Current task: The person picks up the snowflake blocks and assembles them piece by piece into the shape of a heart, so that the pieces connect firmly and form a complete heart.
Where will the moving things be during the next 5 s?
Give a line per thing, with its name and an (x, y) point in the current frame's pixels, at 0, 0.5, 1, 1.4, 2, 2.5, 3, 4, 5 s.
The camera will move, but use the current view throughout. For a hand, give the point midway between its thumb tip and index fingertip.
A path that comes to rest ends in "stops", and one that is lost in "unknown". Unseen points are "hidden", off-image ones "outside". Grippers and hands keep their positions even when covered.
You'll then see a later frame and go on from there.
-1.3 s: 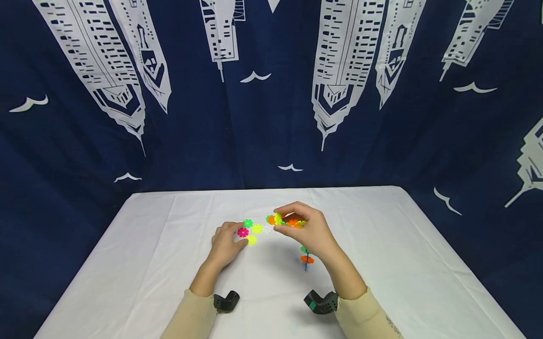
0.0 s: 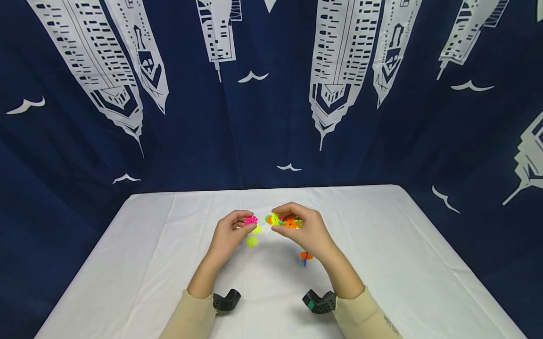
pink snowflake block: (251, 221) (260, 216) (263, 218) (264, 219) (266, 221) (266, 221) (266, 221) (270, 222) (270, 218)
left hand: (260, 220) (269, 215) (270, 218) (272, 220) (275, 222) (275, 223) (273, 221) (277, 224) (275, 219)

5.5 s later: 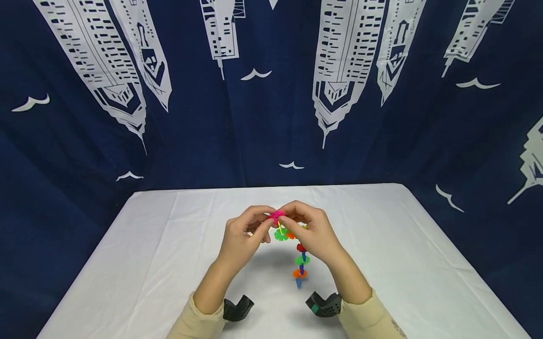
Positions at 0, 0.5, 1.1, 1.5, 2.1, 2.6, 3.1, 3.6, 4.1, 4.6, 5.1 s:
yellow snowflake block: (256, 241) (256, 241) (256, 241) (254, 238) (256, 219) (264, 217) (267, 218) (266, 218) (269, 213) stops
left hand: (280, 217) (262, 216) (262, 236) (261, 239) (266, 222) (274, 219) (278, 220) (278, 219) (279, 213) stops
right hand: (284, 217) (288, 209) (290, 206) (289, 207) (291, 207) (291, 209) (290, 211) stops

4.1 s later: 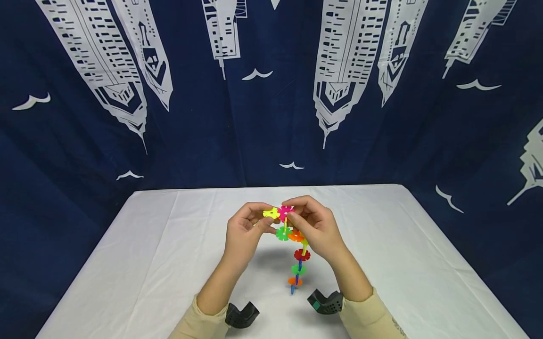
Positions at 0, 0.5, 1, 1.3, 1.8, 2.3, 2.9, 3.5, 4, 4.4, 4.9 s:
multicolored snowflake block chain: (297, 236) (294, 237) (293, 236) (293, 235) (293, 236) (292, 234) (287, 231) (292, 235) stops
pink snowflake block: (285, 213) (283, 213) (283, 213) (283, 213) (283, 214) (285, 212) (290, 212) (295, 214) stops
yellow snowflake block: (271, 213) (269, 211) (270, 212) (271, 212) (271, 214) (273, 213) (277, 213) (281, 214) stops
left hand: (280, 213) (277, 208) (278, 210) (279, 211) (281, 213) (281, 211) (280, 213) (276, 210) (262, 215) (254, 218) (256, 220)

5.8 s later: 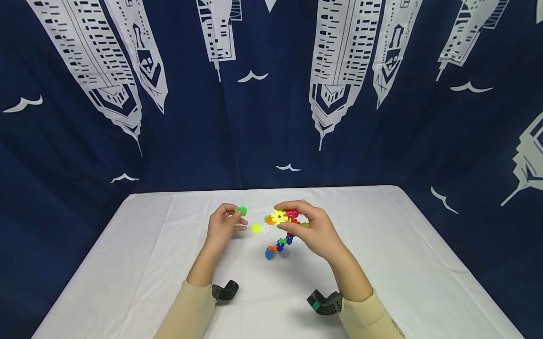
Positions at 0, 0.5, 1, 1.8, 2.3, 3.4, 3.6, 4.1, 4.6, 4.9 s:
green snowflake block: (242, 211) (261, 211) (265, 216) (271, 221) (271, 221) (272, 221) (271, 221) (268, 220) stops
left hand: (247, 212) (268, 210) (273, 216) (279, 223) stops

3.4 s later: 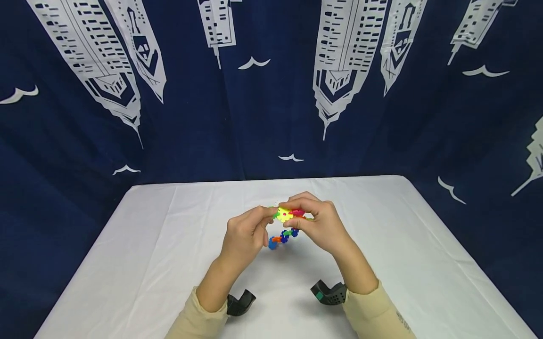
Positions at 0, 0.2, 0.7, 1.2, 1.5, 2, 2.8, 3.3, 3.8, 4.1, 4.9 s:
multicolored snowflake block chain: (295, 231) (294, 231) (296, 232) (299, 235) (299, 236) (297, 239) (302, 238) stops
pink snowflake block: (298, 213) (297, 213) (297, 211) (300, 211) (302, 215) (302, 221) (301, 215) (301, 215) (303, 218) stops
right hand: (288, 215) (287, 216) (287, 215) (290, 214) (289, 216) (291, 224) (288, 221) (288, 220) (288, 222) stops

